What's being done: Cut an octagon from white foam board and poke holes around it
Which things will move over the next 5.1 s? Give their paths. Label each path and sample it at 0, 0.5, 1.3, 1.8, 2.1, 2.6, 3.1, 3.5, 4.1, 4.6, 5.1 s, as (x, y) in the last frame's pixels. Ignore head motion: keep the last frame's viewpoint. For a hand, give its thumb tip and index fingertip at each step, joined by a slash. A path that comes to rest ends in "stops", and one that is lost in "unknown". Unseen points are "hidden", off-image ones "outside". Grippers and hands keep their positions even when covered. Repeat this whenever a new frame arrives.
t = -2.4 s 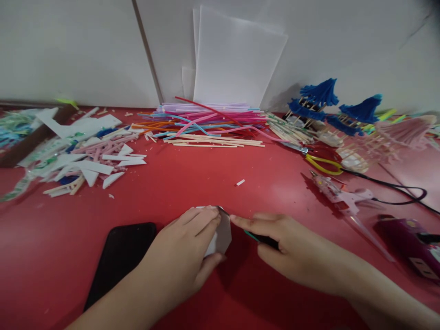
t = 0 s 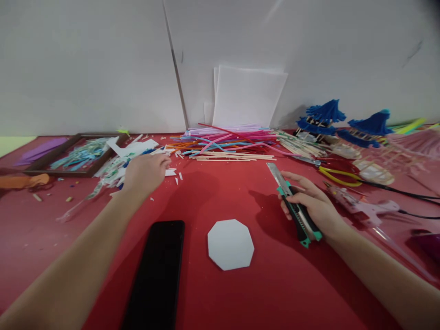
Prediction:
white foam board octagon: (230, 245) (230, 245) (233, 248) (229, 231) (229, 209) (237, 220) (236, 210) (222, 202) (223, 188) (226, 198) (217, 192)
green and black utility knife: (296, 208) (295, 208) (289, 214) (290, 220) (276, 232) (280, 224) (280, 228) (288, 227) stops
left hand: (168, 162)/(169, 167) (197, 174)/(192, 181) (239, 286)/(245, 218) (230, 210)/(230, 192) (222, 197)/(220, 184) (232, 212)/(232, 191) (230, 203)/(222, 189) (213, 188)/(204, 181) (214, 191)/(205, 167) (217, 191)/(203, 189) (214, 192)/(206, 170)
right hand: (286, 197)/(280, 174) (285, 197)/(278, 174) (277, 200)/(270, 178) (272, 199)/(272, 196) (251, 214)/(256, 211) (258, 212)/(264, 204) (255, 219)/(262, 210) (266, 207)/(267, 206) (271, 203)/(270, 202) stops

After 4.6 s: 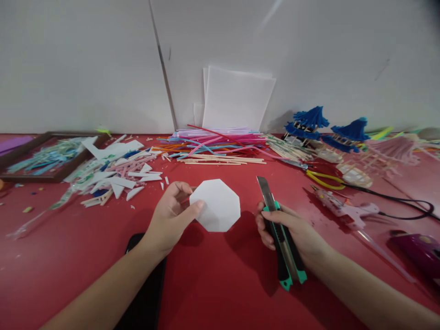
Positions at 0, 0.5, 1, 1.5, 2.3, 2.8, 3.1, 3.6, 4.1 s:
white foam board octagon: (215, 205) (205, 199) (209, 207) (220, 227) (229, 239) (230, 245) stops
green and black utility knife: (282, 236) (282, 236) (282, 235) (275, 241) (271, 239) (272, 244) stops
left hand: (205, 199)/(190, 196) (202, 200)/(194, 175) (203, 197)/(185, 197) (211, 221)/(208, 194) (224, 241)/(231, 227) (231, 261)/(234, 236) (233, 284)/(234, 231) (232, 276)/(236, 235) (233, 275)/(236, 234)
right hand: (261, 212)/(260, 210) (262, 212)/(260, 209) (262, 212)/(260, 210) (265, 235)/(254, 203) (261, 240)/(235, 215) (264, 244)/(233, 219) (261, 242)/(232, 220) stops

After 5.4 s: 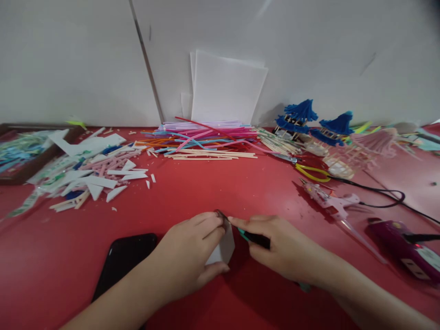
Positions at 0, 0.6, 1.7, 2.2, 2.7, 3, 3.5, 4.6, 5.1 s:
white foam board octagon: (221, 246) (221, 246) (219, 255) (212, 248) (212, 248) (213, 249) (222, 219) (222, 209) (200, 179)
green and black utility knife: (261, 241) (268, 249) (283, 236) (283, 215) (281, 219) (280, 219) (279, 230) (276, 224) (279, 220)
left hand: (224, 268)/(227, 231) (225, 268)/(228, 230) (223, 237)/(222, 236) (220, 211)/(220, 214) (161, 174)/(165, 176) (200, 295)/(229, 229) (218, 244)/(211, 201) (200, 209)/(204, 194) (187, 191)/(182, 187)
right hand: (253, 243)/(223, 220) (263, 250)/(228, 227) (269, 228)/(245, 202) (269, 203)/(259, 178) (267, 209)/(255, 181) (268, 209)/(255, 182) (258, 215)/(248, 202) (257, 201)/(256, 202) (260, 199)/(258, 193)

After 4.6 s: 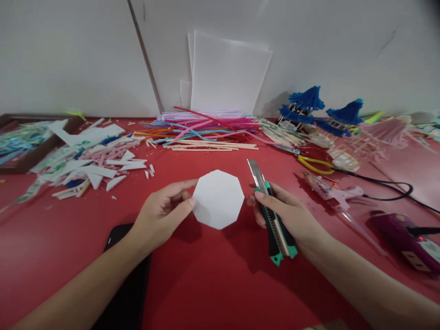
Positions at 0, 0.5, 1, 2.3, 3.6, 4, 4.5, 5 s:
white foam board octagon: (218, 199) (197, 169) (212, 210) (211, 224) (212, 234) (217, 238) (217, 237) (219, 247)
green and black utility knife: (272, 214) (275, 211) (273, 219) (258, 223) (271, 238) (263, 240) (277, 257) (291, 259)
left hand: (196, 198)/(200, 184) (183, 180)/(178, 177) (197, 200)/(200, 189) (216, 246)/(214, 199) (215, 256)/(227, 223) (216, 254)/(227, 225) (216, 253)/(228, 224) (228, 269)/(228, 234)
right hand: (253, 191)/(253, 193) (257, 190)/(255, 183) (254, 201)/(254, 188) (256, 227)/(228, 214) (262, 236)/(236, 213) (258, 242)/(229, 228) (275, 260)/(239, 234) (279, 246)/(254, 218)

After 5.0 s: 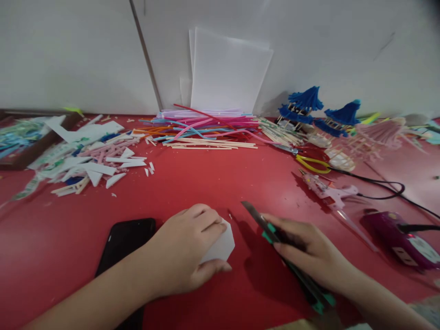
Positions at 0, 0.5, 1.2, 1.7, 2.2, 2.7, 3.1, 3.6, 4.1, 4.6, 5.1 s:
white foam board octagon: (219, 243) (210, 242) (210, 242) (218, 231) (222, 227) (224, 228) (224, 230) (225, 230) (225, 230) (222, 230) (215, 242)
green and black utility knife: (289, 255) (263, 200) (267, 202) (259, 209) (260, 238) (262, 240) (259, 238) (262, 241) (259, 240) (273, 263) (284, 260)
left hand: (228, 264)/(228, 231) (229, 213)/(228, 214) (189, 177)/(184, 178) (226, 262)/(228, 225) (226, 237)/(229, 219) (225, 235)/(227, 216) (223, 238)/(226, 217) (226, 237)/(227, 219) (225, 235)/(227, 217) (229, 237)/(229, 217) (221, 224)/(217, 226)
right hand: (277, 243)/(254, 215) (254, 189)/(242, 168) (258, 190)/(246, 169) (249, 202)/(240, 174) (257, 239)/(234, 219) (256, 241)/(229, 219) (254, 239)/(228, 218) (257, 243)/(227, 220) (250, 237)/(226, 215) (268, 260)/(238, 230) (280, 255)/(251, 228)

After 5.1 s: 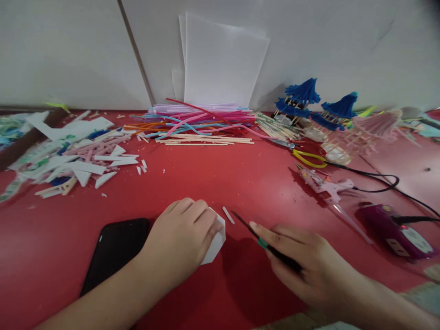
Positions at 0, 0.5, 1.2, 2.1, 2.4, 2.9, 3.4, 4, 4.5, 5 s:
white foam board octagon: (211, 240) (201, 238) (201, 238) (207, 237) (209, 218) (211, 197) (214, 194) (214, 218) (217, 221) (216, 224)
green and black utility knife: (280, 257) (274, 203) (274, 203) (275, 205) (274, 204) (251, 201) (255, 203) (254, 218) stops
narrow white foam strip: (228, 215) (222, 203) hidden (135, 175) stops
left hand: (216, 223)/(213, 225) (213, 194)/(211, 199) (190, 182)/(183, 181) (206, 246)/(214, 213) (207, 245)/(212, 186) (223, 230)/(204, 169) (204, 197)/(200, 178) (210, 221)/(213, 199) (211, 231)/(220, 207) (216, 237)/(220, 207)
right hand: (276, 252)/(247, 226) (261, 188)/(252, 166) (263, 189)/(253, 167) (263, 191)/(254, 168) (261, 190)/(254, 171) (231, 195)/(241, 184) (238, 190)/(244, 183) (252, 223)/(229, 213) (251, 226)/(221, 200) (251, 226)/(222, 206)

